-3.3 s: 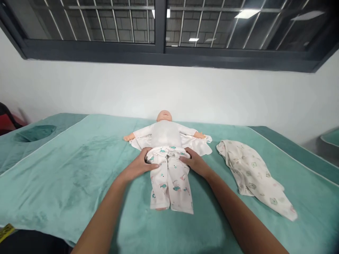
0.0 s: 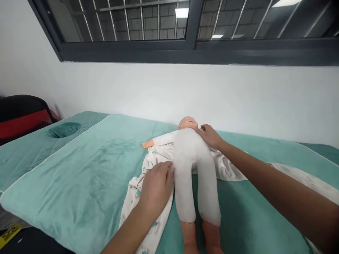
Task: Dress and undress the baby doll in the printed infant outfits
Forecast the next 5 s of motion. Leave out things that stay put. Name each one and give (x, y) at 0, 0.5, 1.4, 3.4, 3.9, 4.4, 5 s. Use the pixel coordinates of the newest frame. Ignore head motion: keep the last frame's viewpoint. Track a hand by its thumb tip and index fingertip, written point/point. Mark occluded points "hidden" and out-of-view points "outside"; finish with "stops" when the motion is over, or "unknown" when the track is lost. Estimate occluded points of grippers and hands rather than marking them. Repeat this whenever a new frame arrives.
baby doll: (191, 150) (178, 138) (125, 135) stops
cream printed baby wrap shirt: (302, 181) (302, 181) (302, 181) (302, 181) (302, 181) (320, 203) (304, 188)
left hand: (172, 171)/(175, 166) (170, 147)/(168, 141) (114, 162)/(130, 148) unknown
right hand: (194, 128)/(197, 129) (179, 118)/(182, 124) (169, 132)/(176, 136) unknown

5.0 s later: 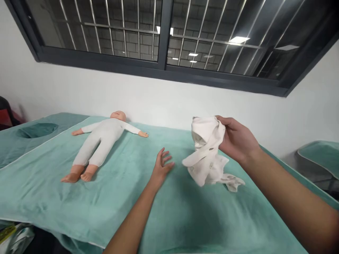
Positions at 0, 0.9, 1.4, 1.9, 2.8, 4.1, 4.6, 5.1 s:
cream printed baby wrap shirt: (206, 150) (143, 174) (151, 176) (165, 192) (184, 196) (166, 163) stops
cream printed baby pants: (229, 181) (221, 180) (241, 180) stops
left hand: (174, 163)/(165, 150) (131, 144)/(132, 149) (147, 148)/(146, 154) (153, 174)/(155, 170) (138, 171)/(144, 169) (160, 147)/(161, 142) (160, 146)/(160, 142) (161, 147)/(161, 145)
right hand: (216, 121)/(218, 128) (207, 172)/(199, 164) (184, 177)/(180, 162) (192, 155)/(184, 150) (222, 175)/(212, 175) (173, 150)/(174, 143) (172, 148)/(174, 142) (170, 149)/(170, 144)

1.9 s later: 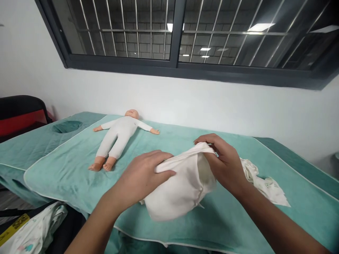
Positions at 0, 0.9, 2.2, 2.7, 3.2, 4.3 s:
cream printed baby wrap shirt: (179, 183) (197, 189) (178, 159) (178, 157) (178, 157) (176, 153)
left hand: (169, 165)/(170, 162) (155, 162)/(161, 161) (172, 144)/(172, 139) (172, 143)/(172, 139) (173, 144)/(173, 142) (145, 142)/(138, 140)
right hand: (206, 150)/(198, 145) (238, 172)/(228, 171) (185, 147)/(186, 140) (184, 145)/(186, 139) (182, 146)/(182, 142) (177, 158)/(175, 154)

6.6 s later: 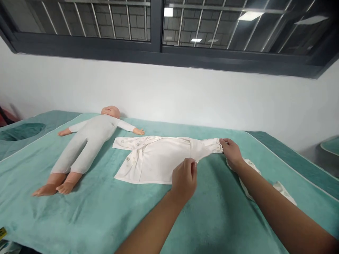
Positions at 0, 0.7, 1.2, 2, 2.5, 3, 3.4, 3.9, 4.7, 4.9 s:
cream printed baby wrap shirt: (164, 159) (163, 160) (165, 160) (168, 161) (172, 163) (173, 162) (169, 160) (169, 160) (164, 159) (164, 159)
left hand: (195, 165)/(197, 167) (197, 172)/(198, 172) (203, 179)/(204, 179) (209, 182)/(211, 183) (177, 145)/(181, 143) (181, 143)/(181, 138) (181, 143)/(181, 138) (150, 151)/(155, 149) (141, 140)/(144, 142) (134, 143)/(134, 141)
right hand: (220, 139)/(217, 142) (215, 146)/(218, 147) (215, 142)/(215, 137) (197, 143)/(198, 142) (198, 145)/(197, 142) (200, 146)/(198, 141) (184, 153)/(183, 144) (181, 157)/(182, 147) (153, 139)/(154, 134) (148, 141)/(147, 135)

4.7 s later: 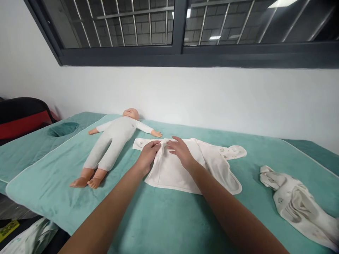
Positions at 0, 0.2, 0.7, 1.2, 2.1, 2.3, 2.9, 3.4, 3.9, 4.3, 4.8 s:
baby doll: (120, 132) (120, 132) (120, 132) (120, 132) (120, 132) (120, 132) (121, 130) (176, 144) (189, 157) (190, 153) (194, 153)
cream printed baby wrap shirt: (183, 165) (182, 164) (184, 165) (183, 165) (189, 165) (189, 165) (189, 165) (189, 165) (167, 173) (172, 175) (170, 171)
left hand: (160, 143)/(162, 145) (153, 145)/(152, 143) (155, 177)/(154, 173) (150, 182)/(157, 178) (140, 168)/(139, 158) (116, 142)/(115, 137) unknown
right hand: (171, 143)/(172, 138) (166, 144)/(164, 138) (166, 146)/(161, 141) (162, 140)/(160, 141) (153, 153)/(155, 145) (146, 136)/(148, 132) (127, 111)/(132, 116) (174, 122)/(178, 129) (172, 133)/(173, 135) (157, 137)/(161, 139) (161, 139)/(168, 141)

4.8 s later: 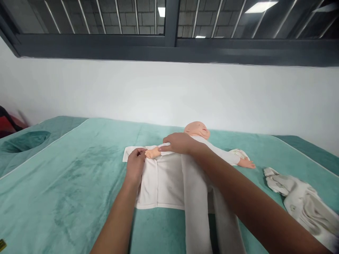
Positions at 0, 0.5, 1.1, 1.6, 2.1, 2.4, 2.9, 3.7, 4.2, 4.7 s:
baby doll: (200, 164) (199, 162) (195, 164) (186, 167) (188, 168) (188, 168) (188, 168) (188, 168) (186, 165) (183, 166)
cream printed baby wrap shirt: (169, 181) (168, 180) (167, 179) (163, 175) (162, 170) (167, 177) (196, 185) (190, 178) (214, 184) (210, 182)
left hand: (147, 153)/(148, 151) (151, 149)/(152, 151) (161, 148)/(161, 150) (182, 142)/(179, 144) (175, 156)/(167, 168) (188, 150)/(183, 159) (215, 163)/(215, 169) (208, 150)/(207, 148) (221, 164)/(222, 153) (211, 153)/(208, 150)
right hand: (159, 149)/(167, 150) (158, 150)/(167, 151) (203, 136)/(201, 146) (191, 139)/(187, 147) (197, 141)/(193, 147) (203, 148)/(199, 149) (203, 149)/(199, 148) (203, 150)/(198, 149) (241, 144)/(231, 141) (221, 152)/(223, 157)

